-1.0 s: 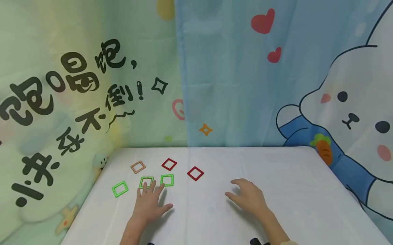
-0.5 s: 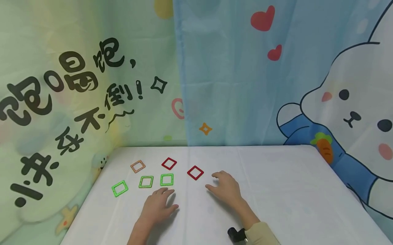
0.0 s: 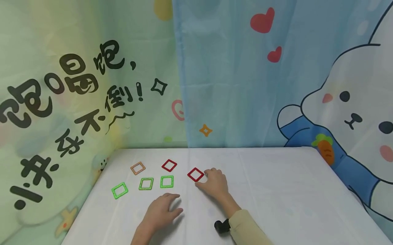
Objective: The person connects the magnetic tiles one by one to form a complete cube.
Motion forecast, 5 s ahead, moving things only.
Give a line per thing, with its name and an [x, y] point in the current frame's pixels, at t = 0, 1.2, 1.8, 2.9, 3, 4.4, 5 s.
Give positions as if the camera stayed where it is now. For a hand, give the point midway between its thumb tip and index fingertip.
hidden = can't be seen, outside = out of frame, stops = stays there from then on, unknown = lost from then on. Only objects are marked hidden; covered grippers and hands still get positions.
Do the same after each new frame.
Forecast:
red square magnetic tile: [196, 175] [205, 191] [212, 202] stops
green square magnetic tile: [167, 182] [167, 182] [167, 182] [173, 181] [176, 179] [206, 188] [208, 191]
left hand: [195, 197] [186, 191] [181, 180] [185, 176] [189, 176] [215, 182] [217, 183]
right hand: [213, 175] [221, 186] [227, 197] stops

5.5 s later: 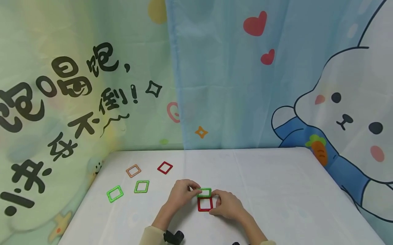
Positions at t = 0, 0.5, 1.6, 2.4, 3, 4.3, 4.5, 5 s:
green square magnetic tile: [204, 193] [205, 193] [207, 193] [216, 192] [218, 194] stops
left hand: [213, 185] [214, 186] [206, 184] [182, 179] [178, 171] [182, 168] [181, 164] [179, 164]
right hand: [222, 199] [222, 197] [222, 189] [227, 194] [228, 197] [224, 193] stops

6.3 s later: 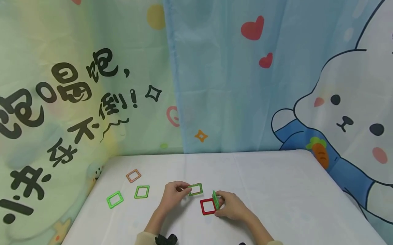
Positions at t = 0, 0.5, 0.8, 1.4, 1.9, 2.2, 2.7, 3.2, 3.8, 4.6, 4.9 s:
red and green two-sided magnetic tile: [195, 189] [202, 193] [206, 195] [206, 195] [206, 196] [206, 195] [207, 194] [211, 196] [214, 194] stops
left hand: [204, 183] [212, 186] [214, 189] [215, 189] [214, 190] [213, 191] [208, 191] [197, 192] [180, 190] [162, 189] [163, 190]
right hand: [226, 200] [226, 200] [225, 200] [225, 200] [228, 191] [225, 189] [225, 189] [228, 193] [227, 195] [227, 198] [227, 198]

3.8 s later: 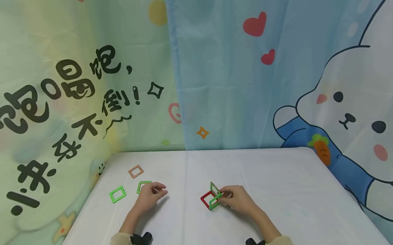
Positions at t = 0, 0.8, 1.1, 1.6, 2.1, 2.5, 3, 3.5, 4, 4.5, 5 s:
red and green two-sided magnetic tile: [144, 186] [144, 187] [144, 186] [145, 186] [146, 181] [147, 183] [155, 184] [171, 181] [189, 183] [199, 184] [205, 186]
left hand: [182, 186] [164, 185] [165, 186] [166, 185] [163, 177] [157, 175] [165, 178] [181, 176] [198, 177] [207, 178] [213, 179]

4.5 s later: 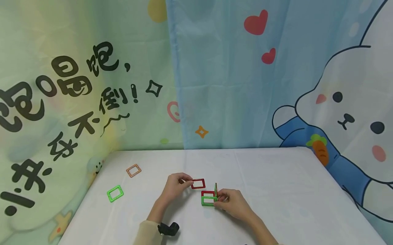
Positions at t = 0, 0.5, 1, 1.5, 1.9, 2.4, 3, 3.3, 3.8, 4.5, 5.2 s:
red and green two-sided magnetic tile: [216, 192] [216, 192] [216, 192] [215, 192] [215, 192] [215, 192] [215, 192] [216, 194] [215, 199] [215, 203] [214, 203]
red and green two-sided magnetic tile: [198, 184] [204, 185] [206, 186] [207, 187] [208, 187] [207, 187] [207, 188] [209, 188] [210, 190] [216, 191] [216, 191]
bright green square magnetic tile: [115, 193] [115, 193] [115, 193] [115, 193] [115, 193] [115, 193] [115, 193] [115, 193] [115, 193] [117, 192] [124, 188]
left hand: [206, 177] [212, 178] [214, 179] [215, 180] [215, 180] [214, 180] [196, 181] [178, 183] [142, 189] [139, 191] [147, 187]
right hand: [225, 195] [225, 195] [225, 195] [225, 195] [226, 194] [227, 181] [225, 181] [227, 182] [227, 186] [229, 191] [229, 193]

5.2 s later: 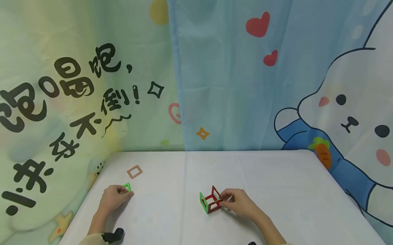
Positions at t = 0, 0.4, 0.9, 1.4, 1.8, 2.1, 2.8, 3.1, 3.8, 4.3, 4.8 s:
bright green square magnetic tile: [125, 189] [132, 184] [131, 185] [152, 182] [173, 179] [184, 176] [201, 180] [205, 184] [207, 190] stops
left hand: [147, 189] [152, 184] [145, 181] [163, 178] [183, 173] [194, 171] [209, 174] [212, 176] [215, 181] [215, 182] [216, 184]

